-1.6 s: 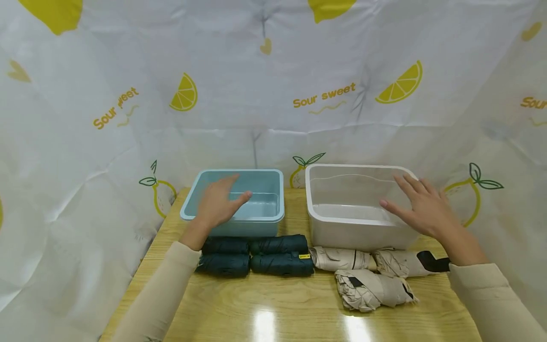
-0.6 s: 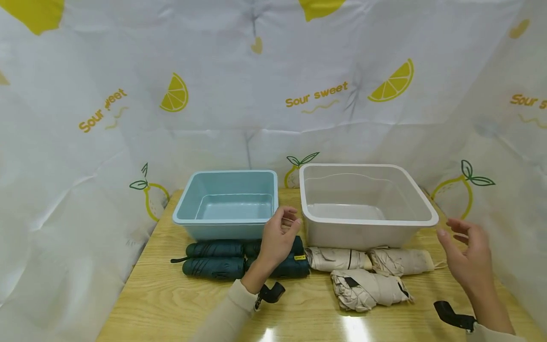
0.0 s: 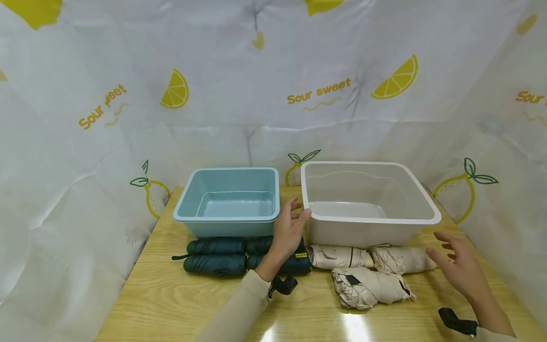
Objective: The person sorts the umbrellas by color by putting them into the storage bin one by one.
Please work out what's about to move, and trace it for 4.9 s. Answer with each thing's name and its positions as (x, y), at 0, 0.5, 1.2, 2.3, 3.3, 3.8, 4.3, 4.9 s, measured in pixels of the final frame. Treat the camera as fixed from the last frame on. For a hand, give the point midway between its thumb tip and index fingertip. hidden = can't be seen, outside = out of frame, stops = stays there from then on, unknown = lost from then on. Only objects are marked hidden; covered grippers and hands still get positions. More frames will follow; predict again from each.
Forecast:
beige folded umbrella: (403, 260) (403, 260) (404, 260) (406, 259) (410, 257) (416, 254) (419, 251) (423, 243)
right hand: (438, 242) (430, 248) (430, 260) (437, 254) (438, 251) (445, 246) (455, 242) (463, 229)

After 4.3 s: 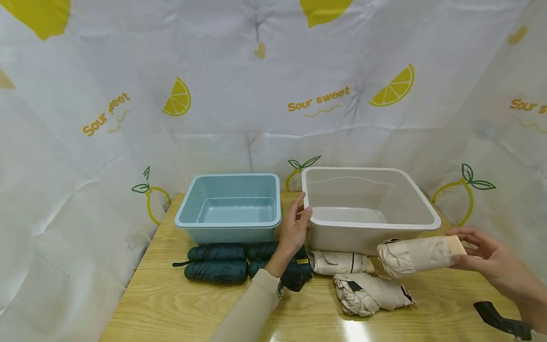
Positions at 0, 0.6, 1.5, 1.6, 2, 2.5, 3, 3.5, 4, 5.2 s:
beige folded umbrella: (421, 255) (424, 247) (408, 214) (406, 210) (397, 194) (378, 181) (358, 178) (347, 183) (340, 189) (340, 204)
right hand: (456, 245) (462, 233) (449, 205) unknown

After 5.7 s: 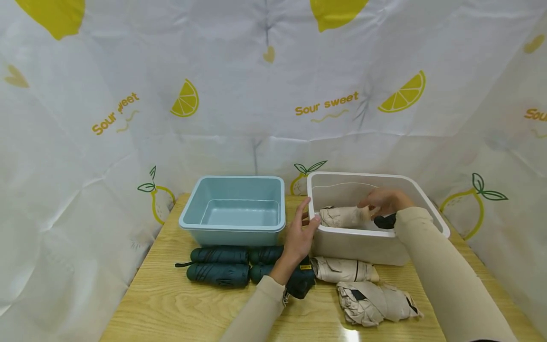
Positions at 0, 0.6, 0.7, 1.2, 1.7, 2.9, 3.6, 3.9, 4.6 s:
right hand: (366, 205) (371, 186) (376, 186) (407, 240) (410, 293) (411, 303) (405, 301) (400, 296) (403, 293)

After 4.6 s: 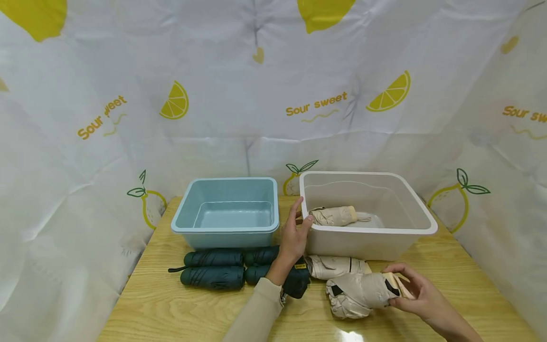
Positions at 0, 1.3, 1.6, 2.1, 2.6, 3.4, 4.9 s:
bulky beige folded umbrella with black patches: (364, 293) (375, 247) (374, 241) (378, 215) (373, 192) (349, 176) (326, 195)
right hand: (395, 287) (417, 242) (416, 234) (420, 211) (413, 186) (378, 165) (345, 182)

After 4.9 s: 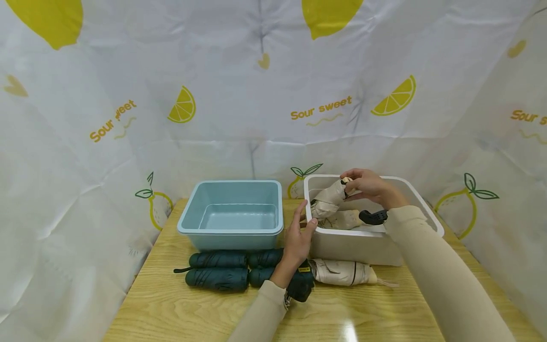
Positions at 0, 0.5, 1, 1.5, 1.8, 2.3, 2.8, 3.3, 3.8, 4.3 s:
bulky beige folded umbrella with black patches: (330, 198) (332, 200) (333, 207) (336, 211) stops
right hand: (349, 185) (353, 190) (362, 193) (362, 187) (365, 180) (384, 217) (381, 261) (368, 273) (366, 277) (367, 279)

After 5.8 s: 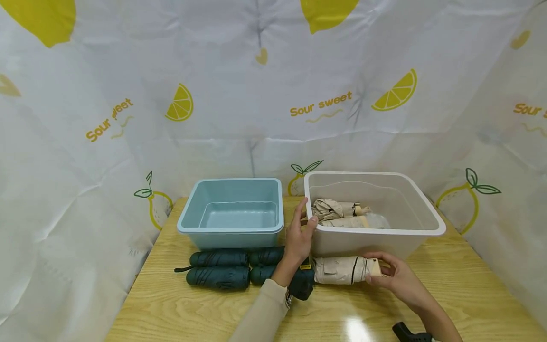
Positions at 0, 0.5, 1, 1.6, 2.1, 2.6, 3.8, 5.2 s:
beige folded umbrella with black stripe: (347, 270) (351, 267) (360, 262) (369, 259) (375, 252) (383, 240) (373, 186) (346, 191)
right hand: (371, 266) (376, 263) (388, 260) (402, 255) (411, 248) (420, 234) (408, 179) (367, 179)

